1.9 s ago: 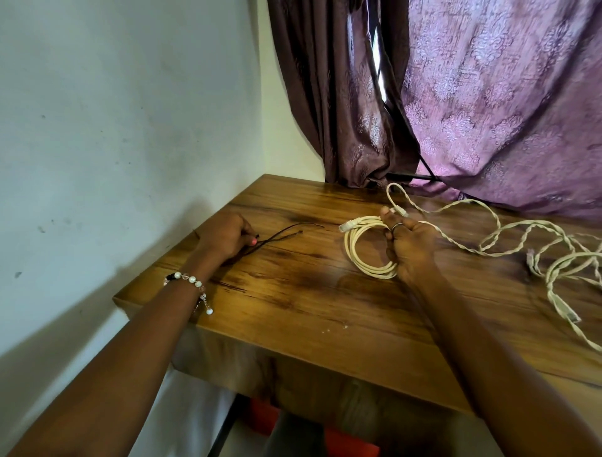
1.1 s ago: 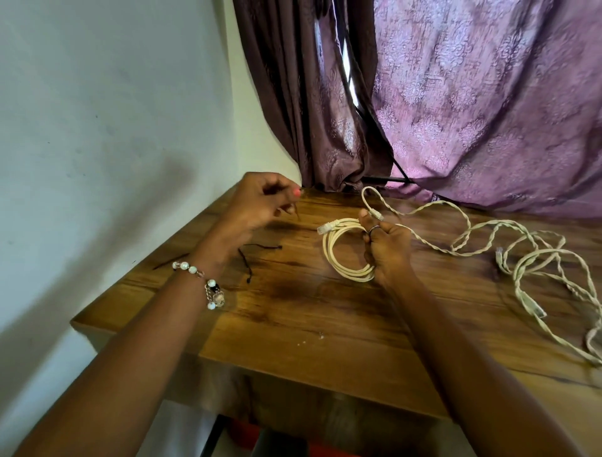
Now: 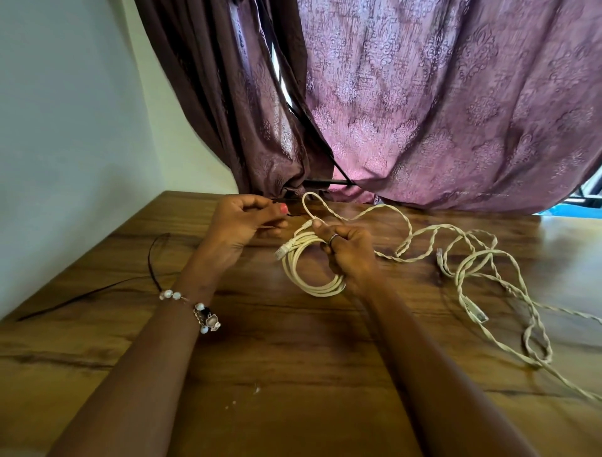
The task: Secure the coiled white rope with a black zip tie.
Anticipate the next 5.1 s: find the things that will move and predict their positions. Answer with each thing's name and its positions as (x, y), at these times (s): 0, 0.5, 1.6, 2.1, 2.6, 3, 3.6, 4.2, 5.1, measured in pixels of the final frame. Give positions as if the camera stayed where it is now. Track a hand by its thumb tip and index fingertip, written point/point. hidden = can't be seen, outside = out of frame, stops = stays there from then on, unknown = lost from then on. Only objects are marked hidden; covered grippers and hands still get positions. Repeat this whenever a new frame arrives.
coiled white cable: (313, 264) (307, 272) (305, 262) (305, 267) (310, 271) (309, 272) (320, 270) (302, 251) (308, 263)
black zip tie: (293, 216) (290, 232) (302, 233) (303, 227) (307, 231) (307, 231) (314, 227) (342, 229) (346, 214)
left hand: (288, 208)/(284, 209) (281, 221)/(282, 225) (292, 238)/(301, 239) (299, 226)/(301, 224) (303, 230)/(305, 222) (302, 228)/(304, 223) (314, 243)/(314, 261) (277, 233)/(284, 244) (297, 231)/(292, 220)
right hand: (315, 222)/(313, 240) (301, 227)/(309, 249) (303, 238)/(295, 240) (306, 233)/(303, 231) (309, 233)/(311, 238) (306, 235)/(307, 240) (316, 235)/(314, 238) (351, 217)/(351, 214) (357, 209)/(361, 209)

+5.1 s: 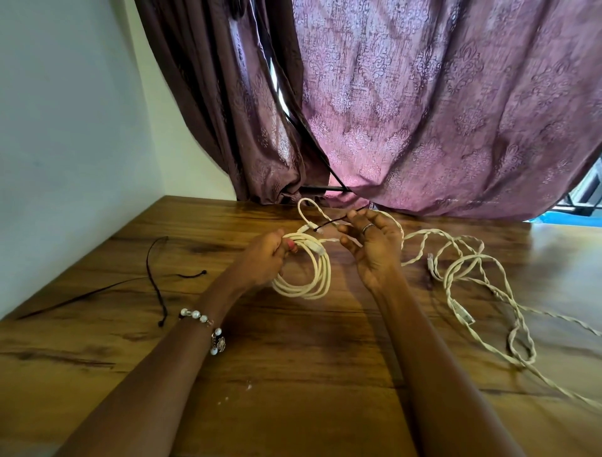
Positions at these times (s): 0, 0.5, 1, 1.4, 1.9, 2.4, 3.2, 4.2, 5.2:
coiled white cable: (302, 266) (302, 256) (293, 253) (299, 258) (303, 260) (300, 258) (311, 260) (316, 272) (306, 274)
black zip tie: (339, 219) (306, 223) (293, 235) (289, 237) (296, 232) (290, 230) (301, 240) (316, 227) (317, 234)
left hand: (291, 235)/(287, 225) (281, 236)/(280, 236) (277, 234)/(273, 237) (279, 236)/(275, 241) (285, 233)/(290, 238) (292, 221)/(296, 235) (303, 224)/(307, 227) (311, 231)/(310, 239) (310, 233)/(315, 235)
right hand: (348, 215)/(353, 214) (315, 235)/(316, 224) (304, 255)/(304, 243) (302, 247)/(302, 238) (305, 248)/(309, 240) (297, 244)/(306, 235) (323, 244)/(305, 242) (322, 230)/(320, 229) (321, 243)/(317, 238)

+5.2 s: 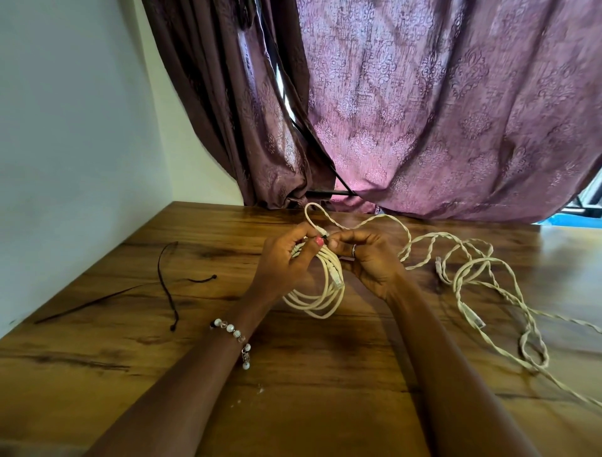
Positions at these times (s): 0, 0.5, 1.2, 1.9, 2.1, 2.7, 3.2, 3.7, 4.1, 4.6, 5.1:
left hand: (319, 237)/(323, 240) (318, 236)/(322, 238) (317, 235)/(320, 231) (317, 236)/(321, 234) (317, 237)/(321, 234) (322, 243)/(322, 235) (323, 244)/(323, 238) (323, 253)/(319, 251) (324, 244)/(324, 245) stops
right hand: (330, 247)/(325, 242) (328, 243)/(324, 238) (329, 242)/(324, 237) (325, 242)/(324, 235) (326, 241)/(325, 233) (327, 242)/(327, 223) (330, 245)/(329, 233) (326, 245)/(322, 245) (342, 232)/(333, 232) (345, 232)/(335, 228) (336, 229)/(328, 228)

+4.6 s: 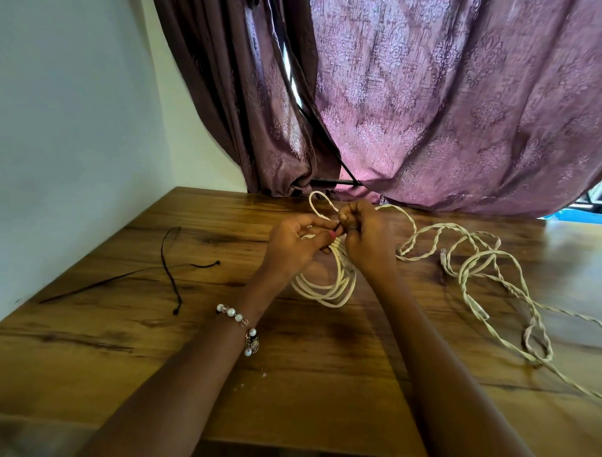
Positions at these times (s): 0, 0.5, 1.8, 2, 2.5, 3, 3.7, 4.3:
coiled white cable: (325, 270) (326, 270) (331, 276) (333, 277) (333, 269) (343, 277) (330, 278) (329, 274)
black zip tie: (339, 226) (334, 225) (342, 226) (346, 229) (339, 221) (359, 234) (333, 236) (334, 234)
left hand: (334, 233)/(335, 224) (332, 230)/(333, 228) (338, 235)/(338, 243) (341, 238)/(338, 247) (338, 233)/(340, 226) (352, 241)/(348, 248) (328, 236)/(335, 242) (332, 250)/(333, 233)
right hand: (351, 221)/(341, 217) (342, 217)/(334, 216) (341, 222)/(338, 223) (351, 233)/(346, 231) (342, 220)/(335, 217) (379, 223)/(372, 213) (337, 224)/(334, 223) (338, 225)/(338, 217)

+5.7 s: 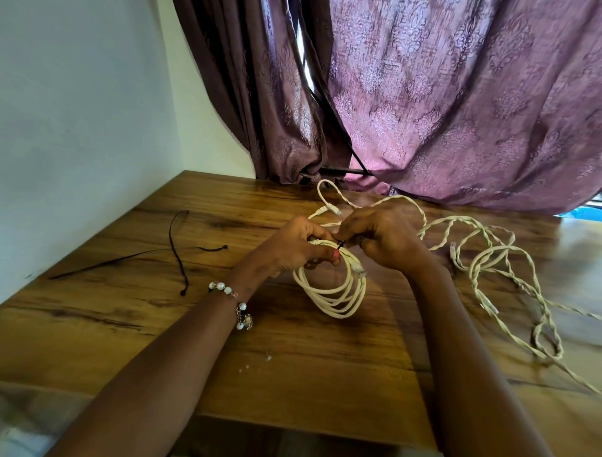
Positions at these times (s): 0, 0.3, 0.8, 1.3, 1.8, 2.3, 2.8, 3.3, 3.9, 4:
coiled white cable: (330, 279) (328, 278) (327, 273) (327, 266) (327, 270) stops
black zip tie: (340, 244) (338, 243) (336, 238) (332, 231) (338, 232) (337, 234) (337, 234) stops
left hand: (340, 256)/(338, 256) (336, 255)/(334, 256) (333, 250)/(334, 249) (332, 244)/(337, 235) (334, 247)/(337, 242) (334, 246)/(337, 240) (336, 248)/(338, 242) (334, 247)/(335, 243) (336, 249)/(338, 239) (336, 252)/(339, 240)
right hand: (358, 236)/(337, 234) (354, 236)/(334, 233) (344, 234)/(337, 225) (344, 229)/(337, 222) (345, 229)/(339, 215) (345, 239)/(342, 219) (343, 241)/(343, 230) (346, 244)/(341, 224) (345, 245)/(343, 232) (346, 247)/(344, 235)

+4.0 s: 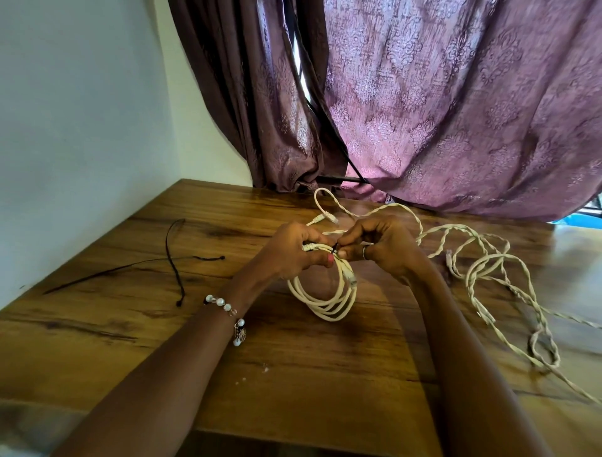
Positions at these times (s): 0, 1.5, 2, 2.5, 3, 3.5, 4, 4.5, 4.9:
coiled white cable: (323, 282) (324, 279) (317, 277) (314, 277) (316, 277) (317, 276) (317, 268) stops
black zip tie: (335, 248) (334, 247) (328, 247) (326, 246) (326, 247) (325, 246) (324, 236) stops
left hand: (333, 261)/(336, 249) (320, 232)/(331, 229) (316, 225)/(323, 220) (316, 226)/(325, 222) (316, 222)/(325, 220) (315, 220)/(325, 219) (309, 213)/(318, 221) stops
right hand: (343, 256)/(341, 244) (342, 253)/(337, 240) (338, 255)/(335, 242) (335, 253)/(331, 239) (334, 253)/(331, 240) (333, 246)/(331, 238) (331, 241)/(326, 231) (326, 250)/(329, 240) (328, 236)/(324, 232)

